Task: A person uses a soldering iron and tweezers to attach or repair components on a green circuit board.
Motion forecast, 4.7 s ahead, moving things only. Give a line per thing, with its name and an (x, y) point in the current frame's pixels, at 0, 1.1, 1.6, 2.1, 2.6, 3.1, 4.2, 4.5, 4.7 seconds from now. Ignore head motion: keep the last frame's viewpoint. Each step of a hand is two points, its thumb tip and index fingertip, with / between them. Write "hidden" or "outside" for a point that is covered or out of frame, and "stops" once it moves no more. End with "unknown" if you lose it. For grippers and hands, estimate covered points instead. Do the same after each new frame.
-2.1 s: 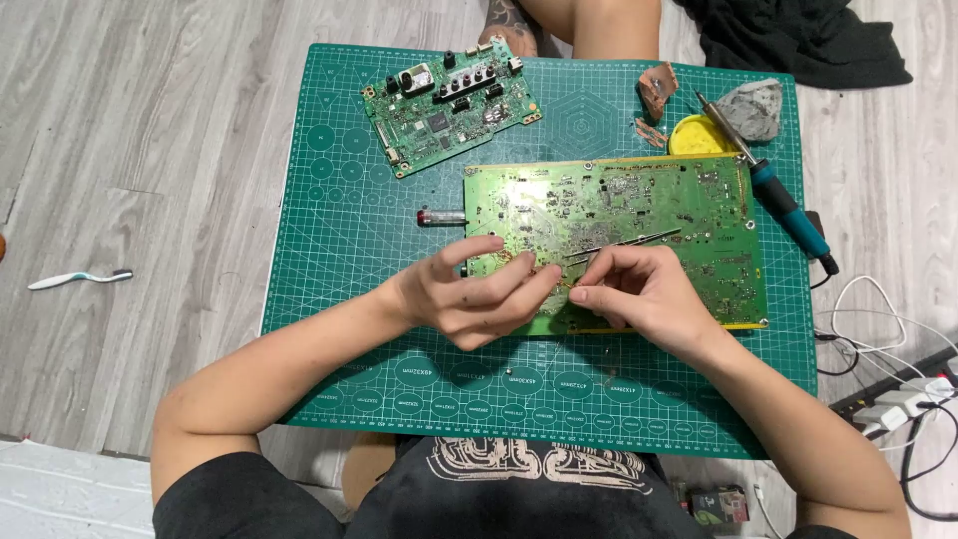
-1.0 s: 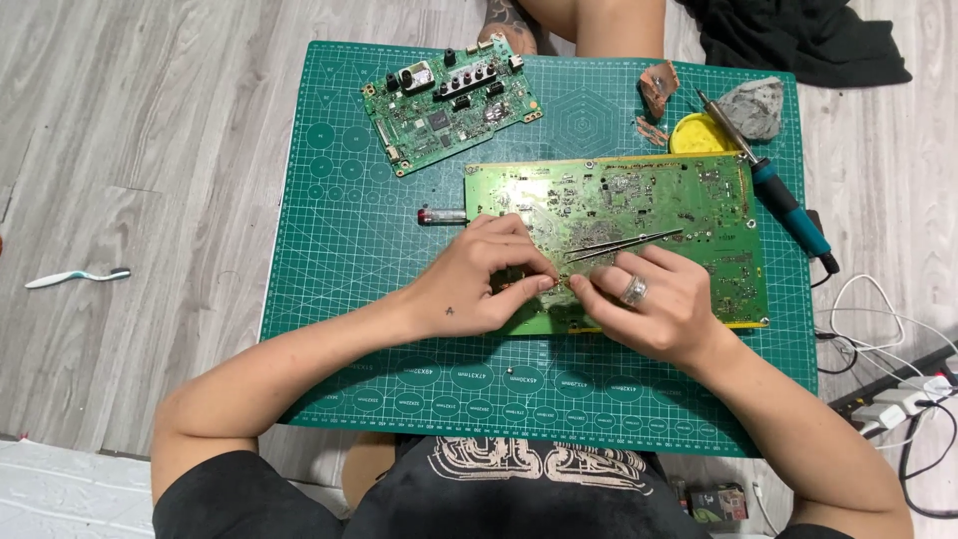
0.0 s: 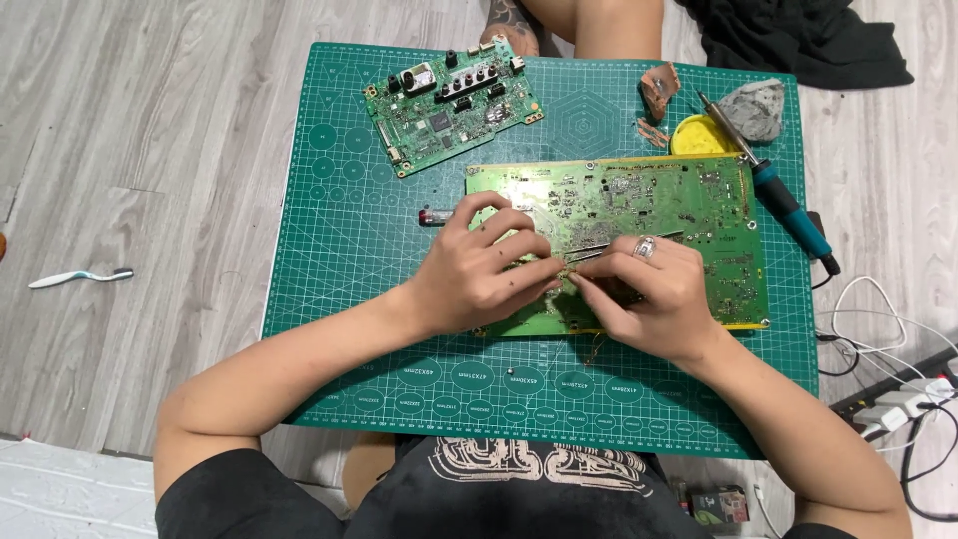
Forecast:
thin copper wire bundle: (570, 269) (561, 281) (576, 242) (583, 270) (569, 272) (575, 285) (564, 257) (583, 248) (579, 260)
left hand: (562, 268)/(557, 262) (560, 269)/(548, 270) (540, 234)/(539, 228) (553, 252)/(558, 258) (561, 272)/(556, 266) (560, 283)/(569, 277) (547, 243)/(551, 239) (552, 245)/(554, 241) (553, 272)/(564, 267)
right hand: (579, 270)/(583, 275) (579, 273)/(574, 282) (611, 245)/(613, 244) (578, 284)/(570, 265) (586, 272)/(578, 274) (593, 277)/(588, 279) (586, 274)/(570, 262) (616, 242)/(600, 240) (617, 244)/(602, 239)

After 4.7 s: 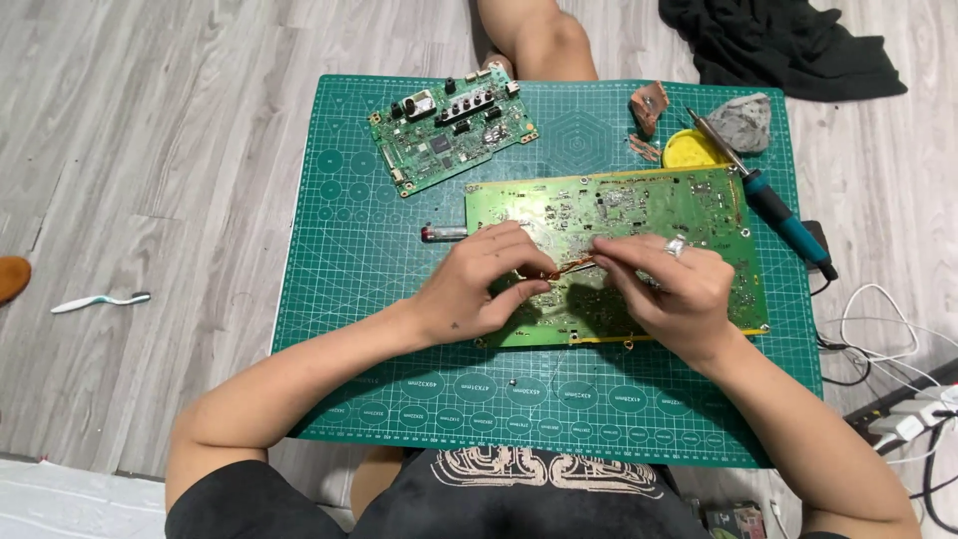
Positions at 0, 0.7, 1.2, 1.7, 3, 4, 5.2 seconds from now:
thin copper wire bundle: (573, 266) (558, 274) (542, 259) (542, 260) (567, 344) (566, 327) (564, 328)
left hand: (548, 278)/(559, 273) (565, 282)/(571, 259) (537, 241)/(545, 231) (544, 266)/(545, 249) (564, 356)/(570, 333) (564, 329)/(567, 320) (572, 336)/(574, 322)
right hand: (610, 251)/(596, 246) (571, 283)/(558, 280) (567, 301)/(547, 279) (547, 292)/(572, 236) (567, 334)/(550, 331) (570, 312)/(557, 312) (571, 326)/(562, 332)

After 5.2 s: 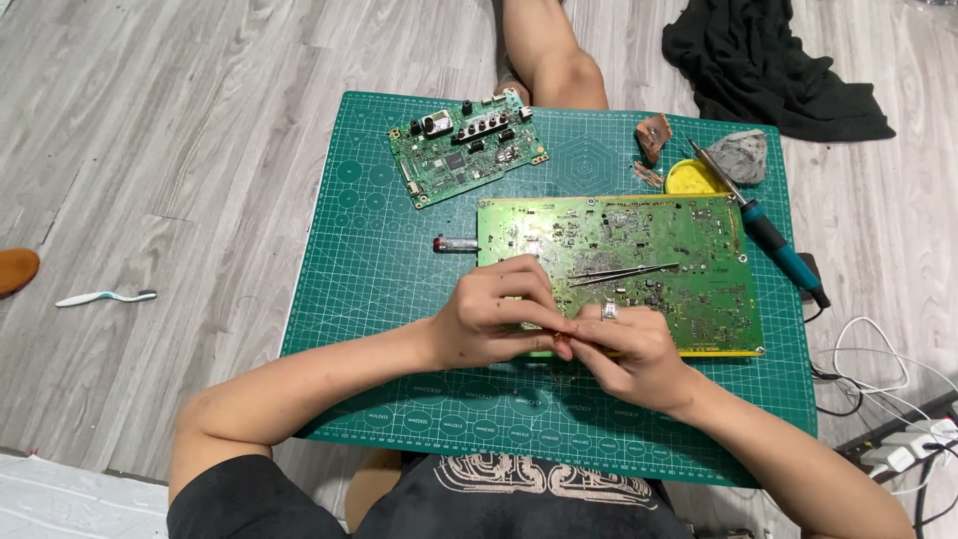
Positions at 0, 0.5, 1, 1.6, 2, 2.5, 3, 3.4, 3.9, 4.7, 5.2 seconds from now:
thin copper wire bundle: (563, 338) (556, 349) (549, 309) (553, 293) (564, 295) (570, 315) (563, 315) (555, 291) (549, 288) (571, 325) (549, 265)
left hand: (570, 344)/(572, 331) (564, 361)/(574, 347) (560, 319)/(565, 314) (549, 287)/(564, 283) (548, 292)/(569, 285) (549, 309)/(566, 304) (543, 303)/(543, 304) (532, 282)/(555, 273) (529, 278)/(542, 283) (550, 327)/(558, 325) (523, 265)/(541, 265)
right hand: (569, 337)/(561, 343) (562, 347)/(550, 352) (568, 324)/(556, 334) (578, 318)/(558, 313) (573, 317)/(565, 320) (594, 293)/(578, 294) (595, 269)/(574, 277) (617, 265)/(588, 266) (584, 298)/(566, 301) (584, 280)/(570, 286) (570, 309)/(555, 308)

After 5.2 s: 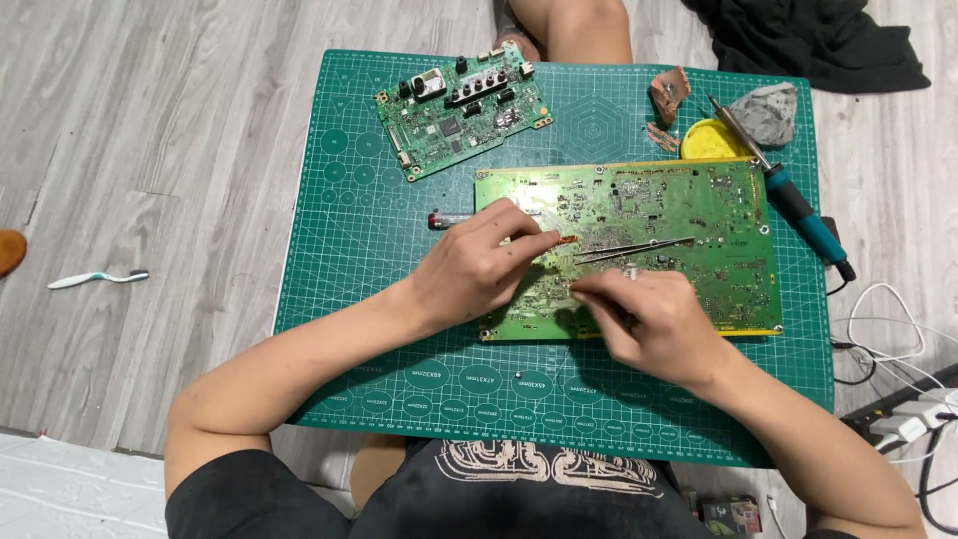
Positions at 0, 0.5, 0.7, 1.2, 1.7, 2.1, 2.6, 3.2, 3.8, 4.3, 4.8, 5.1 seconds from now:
thin copper wire bundle: (566, 241) (591, 305) (579, 290) (578, 282) (569, 279) (575, 317) (564, 243) (581, 285) (542, 234) (553, 209) (572, 329) (557, 234)
left hand: (537, 240)/(557, 240) (568, 298)/(570, 304) (564, 291)/(569, 290) (564, 279)/(568, 279) (551, 273)/(544, 275) (566, 291)/(560, 289) (545, 253)/(558, 243) (559, 277)/(559, 276) (526, 243)/(539, 269) (537, 214)/(528, 228) (547, 312)/(548, 312) (550, 244)/(534, 236)
right hand: (589, 290)/(572, 289) (615, 254)/(604, 266) (608, 257)/(597, 260) (587, 283)/(576, 298) (586, 295)/(584, 292) (596, 264)/(586, 268) (585, 278)/(588, 242) (604, 273)/(593, 276) (599, 269)/(588, 262) (580, 354)/(552, 329) (597, 285)/(556, 265) (582, 294)/(585, 283)

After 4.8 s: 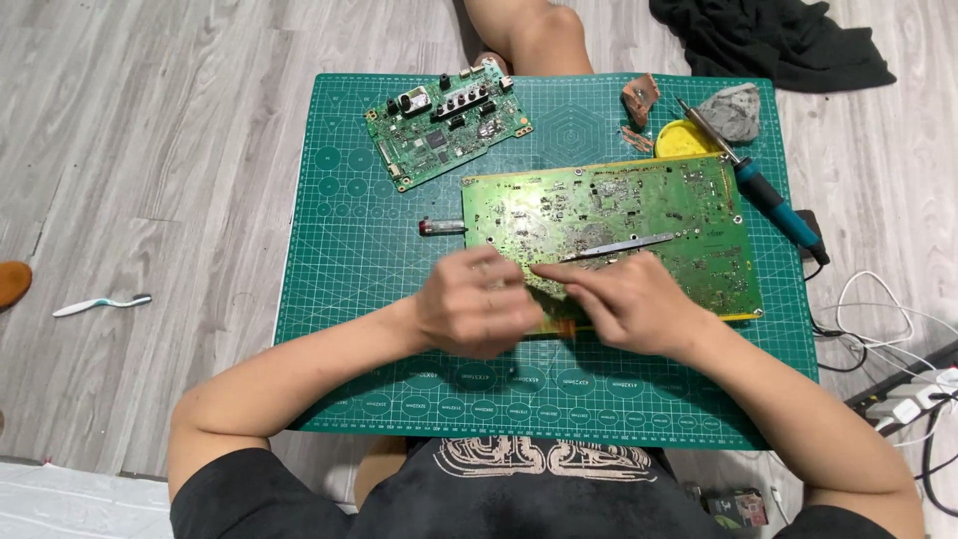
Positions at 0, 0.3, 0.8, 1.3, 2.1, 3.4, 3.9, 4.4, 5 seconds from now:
thin copper wire bundle: (557, 326) (540, 239) (561, 318) (544, 240) (555, 276) (567, 344) (565, 327) (556, 286) (553, 266)
left hand: (531, 310)/(534, 312) (533, 248)/(519, 242) (534, 321)/(546, 319) (532, 251)/(525, 257) (536, 278)/(538, 278) (548, 329)/(554, 331) (543, 316)/(540, 317) (537, 289)/(529, 289) (537, 270)/(528, 271)
right hand: (577, 282)/(539, 267) (567, 295)/(569, 284) (573, 289)/(580, 290) (557, 312)/(571, 313) (561, 306)/(577, 302) (597, 251)/(580, 257) (587, 259)/(579, 265) (581, 281)/(575, 291) (558, 302)/(554, 309)

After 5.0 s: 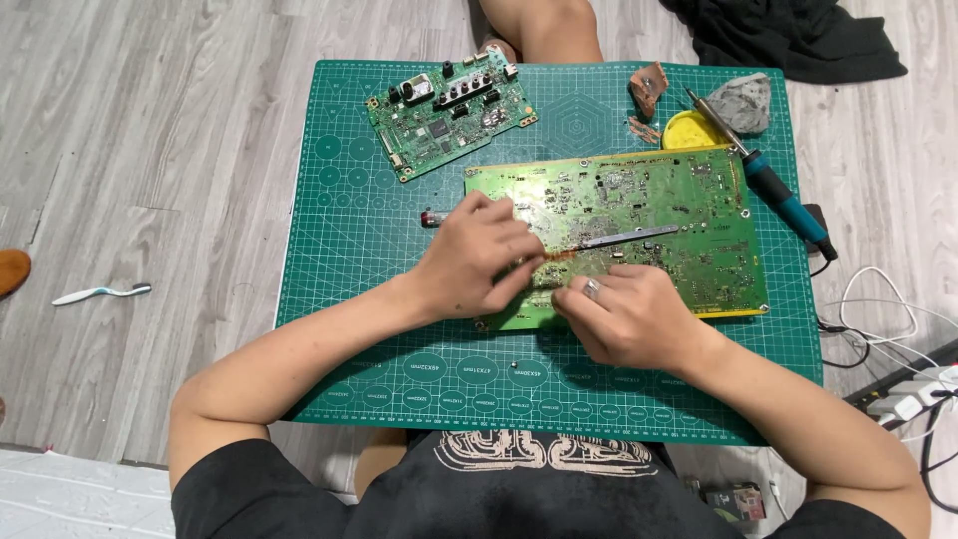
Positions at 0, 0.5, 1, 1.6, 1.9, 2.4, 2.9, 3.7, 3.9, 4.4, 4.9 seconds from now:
thin copper wire bundle: (558, 256) (562, 267) (569, 268) (571, 286) (571, 344) (564, 260) (584, 326) (563, 292) (567, 306) (565, 289) (565, 295)
left hand: (542, 260)/(532, 261) (553, 274)/(540, 266) (547, 270)/(542, 263) (547, 282)/(547, 278) (545, 340)/(542, 332) (551, 262)/(537, 258) (567, 322)/(558, 315) (550, 275)/(543, 280) (558, 294)/(544, 294) (552, 283)/(546, 284) (553, 289)/(545, 279)
right hand: (563, 293)/(558, 300) (561, 288)/(570, 297) (563, 305)/(562, 309) (570, 319)/(568, 317) (593, 277)/(599, 291) (572, 318)/(579, 325) (592, 285)/(607, 305) (578, 295)/(585, 300) (586, 286)/(593, 293) (571, 275)/(566, 285) (602, 258)/(589, 263)

